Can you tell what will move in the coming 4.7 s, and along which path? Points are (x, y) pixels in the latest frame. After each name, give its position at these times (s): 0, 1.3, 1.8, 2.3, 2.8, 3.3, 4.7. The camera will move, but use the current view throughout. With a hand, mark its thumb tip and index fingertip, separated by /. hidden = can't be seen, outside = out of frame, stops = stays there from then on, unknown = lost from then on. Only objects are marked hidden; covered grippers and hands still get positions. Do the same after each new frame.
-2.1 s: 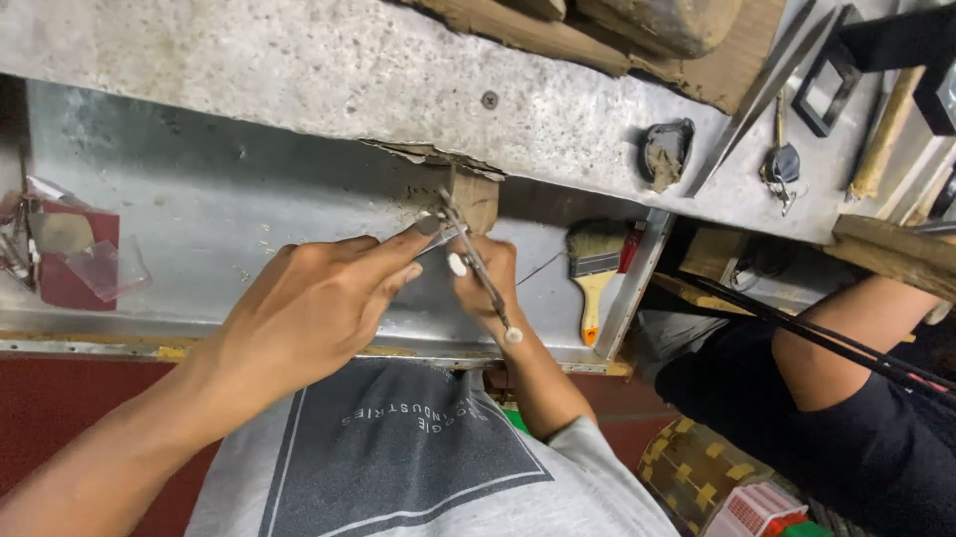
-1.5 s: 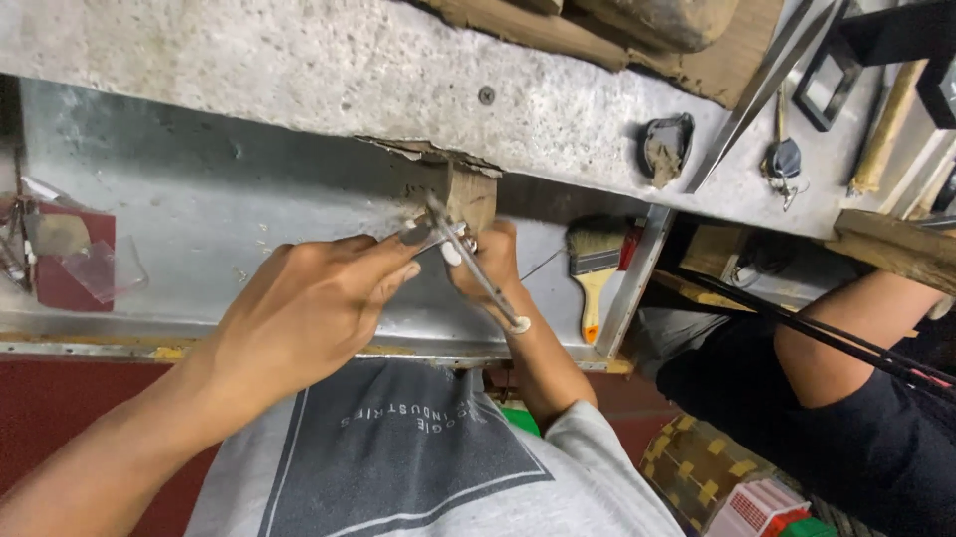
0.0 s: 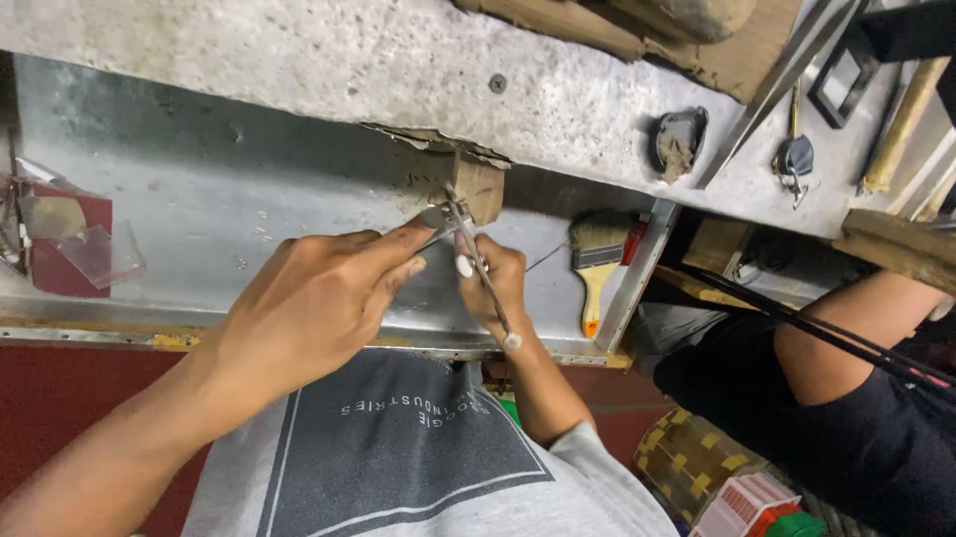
jeweler's saw: (476, 264) (514, 251) (507, 248) (496, 256) (483, 252) (480, 265) (492, 243)
right hand: (461, 246)/(471, 269) (455, 250)/(465, 265) (450, 242)/(468, 263) (453, 223)/(459, 231) (458, 231)/(471, 252) (465, 238)/(480, 269) (459, 228)/(480, 255)

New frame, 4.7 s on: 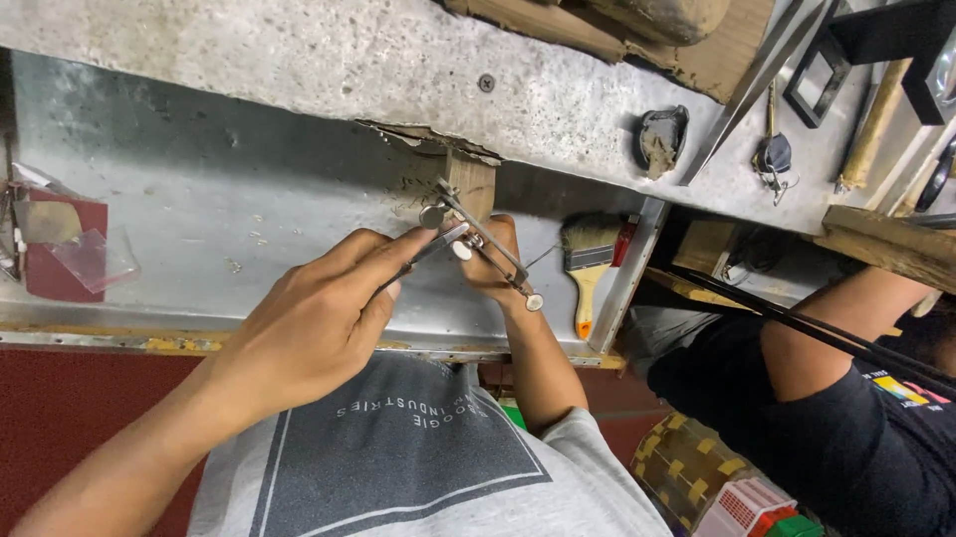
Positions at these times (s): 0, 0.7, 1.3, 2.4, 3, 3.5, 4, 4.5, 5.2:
jeweler's saw: (485, 242) (487, 249) (494, 245) (476, 259) (460, 240) (467, 242) (491, 251) (496, 247) (489, 253)
left hand: (391, 291)/(429, 226) (403, 285)/(435, 225) (407, 279)/(440, 216) (399, 284)/(443, 217) (385, 282)/(443, 214) (393, 281)/(439, 208) (403, 289)/(435, 225) (395, 288)/(427, 225) (403, 280)/(431, 218)
right hand: (453, 227)/(474, 254) (461, 235)/(475, 258) (459, 234)/(463, 242) (458, 244)/(463, 260) (461, 226)/(472, 252) (462, 233)/(467, 252) (456, 253)/(454, 266) (456, 248)/(452, 257) (457, 241)/(471, 265)

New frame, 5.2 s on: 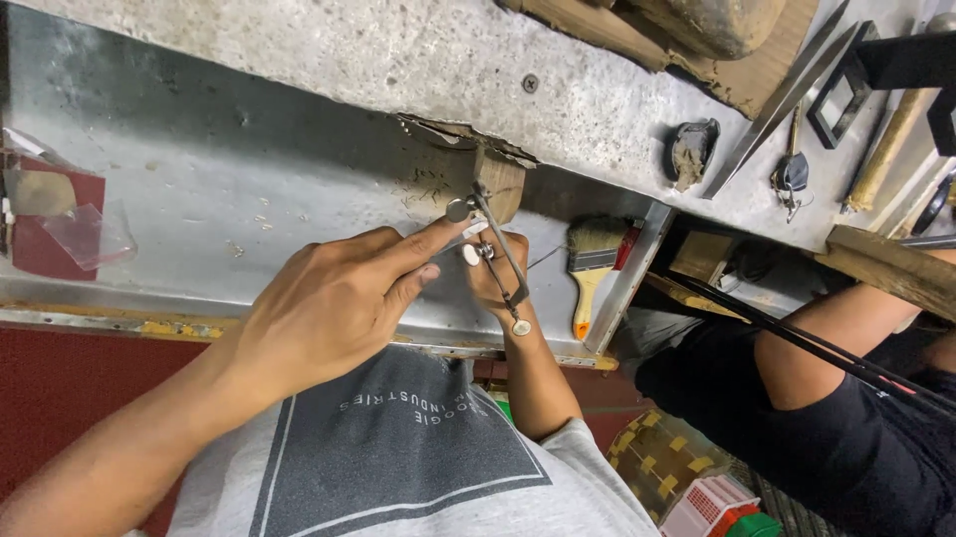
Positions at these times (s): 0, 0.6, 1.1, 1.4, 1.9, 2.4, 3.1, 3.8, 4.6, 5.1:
jeweler's saw: (500, 251) (494, 247) (486, 243) (493, 248) (494, 251) (482, 251) (503, 239) (489, 247) (469, 237) (476, 245)
left hand: (424, 277)/(456, 216) (418, 275)/(462, 207) (421, 284)/(464, 214) (419, 280)/(467, 214) (421, 285)/(464, 218) (419, 282)/(462, 219) (402, 281)/(461, 213) (417, 278)/(459, 210) (404, 281)/(459, 217) (407, 279)/(459, 212)
right hand: (469, 237)/(481, 262) (469, 227)/(475, 239) (474, 232)/(485, 258) (478, 232)/(490, 258) (465, 213)/(476, 217) (459, 216)/(461, 224) (467, 211)/(474, 225) (466, 243)/(483, 271) (462, 221)/(477, 250) (465, 237)/(473, 254)

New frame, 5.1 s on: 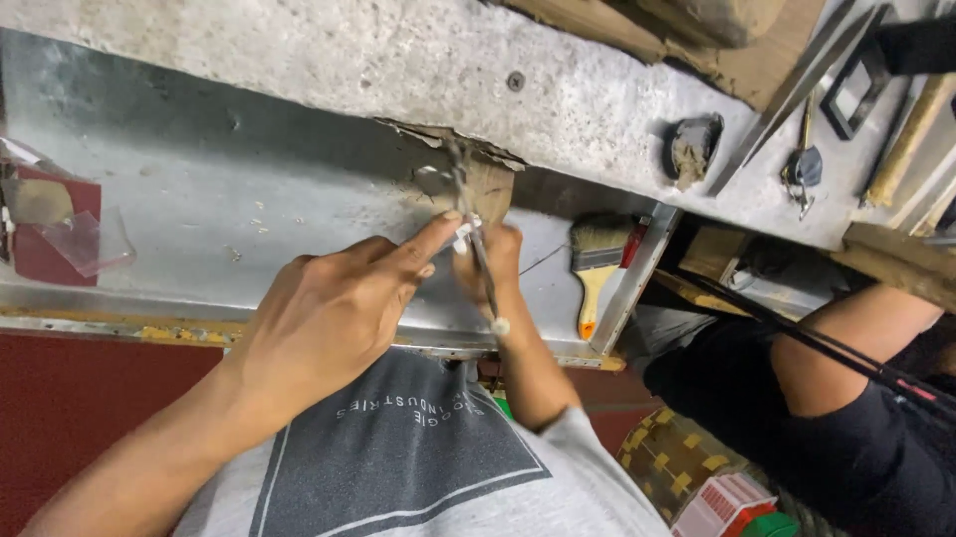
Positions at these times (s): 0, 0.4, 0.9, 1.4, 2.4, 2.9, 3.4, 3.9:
jeweler's saw: (476, 242) (467, 234) (477, 240) (484, 250) (480, 238) (465, 216) (453, 201) (474, 219)
right hand: (466, 234)/(475, 251) (468, 232)/(474, 243) (463, 235)/(481, 260) (467, 239)/(472, 263) (465, 238)/(474, 262) (470, 224)/(480, 248) (461, 214)/(487, 249) (457, 223)/(491, 249)

